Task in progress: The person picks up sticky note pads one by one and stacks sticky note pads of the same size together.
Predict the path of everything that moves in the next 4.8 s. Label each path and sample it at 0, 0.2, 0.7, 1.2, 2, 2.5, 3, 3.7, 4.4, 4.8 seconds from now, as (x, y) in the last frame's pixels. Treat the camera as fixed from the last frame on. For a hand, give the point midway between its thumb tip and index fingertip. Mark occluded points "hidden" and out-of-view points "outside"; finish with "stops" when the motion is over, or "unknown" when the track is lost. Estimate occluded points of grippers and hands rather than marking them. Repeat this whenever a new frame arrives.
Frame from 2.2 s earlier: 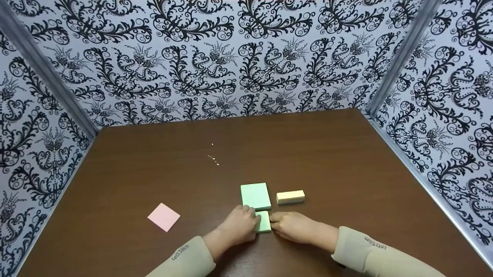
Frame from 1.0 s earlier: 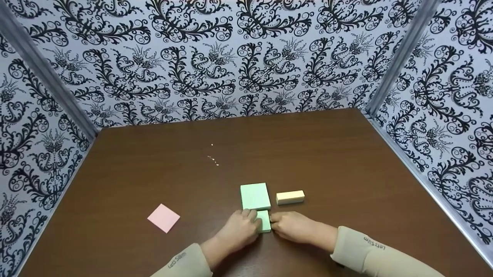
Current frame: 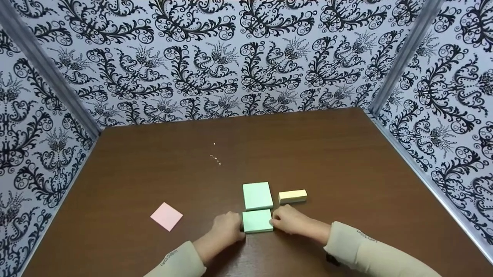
pink sticky note pad: (166, 216) (166, 216) (166, 216) (166, 216) (166, 216) (166, 216) (167, 217) (210, 231) (219, 232) (223, 233)
left hand: (241, 235) (242, 236) (241, 236) (243, 235) (242, 235) (223, 229) (165, 209) (204, 234) (210, 239) (214, 239)
right hand: (276, 227) (275, 228) (274, 228) (275, 229) (277, 235) (278, 234) (290, 237) stops

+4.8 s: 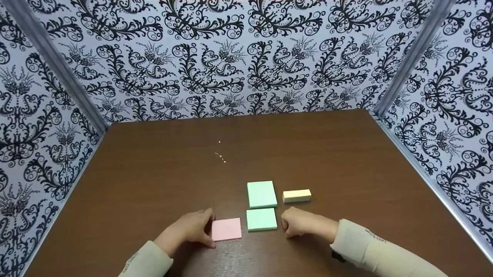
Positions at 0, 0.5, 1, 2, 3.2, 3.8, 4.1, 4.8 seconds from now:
pink sticky note pad: (226, 229) (228, 228) (245, 216) (261, 218) stops
left hand: (218, 236) (223, 232) (240, 221) (257, 222) (249, 236) stops
right hand: (292, 236) (293, 234) (291, 237) (289, 237) (285, 232) stops

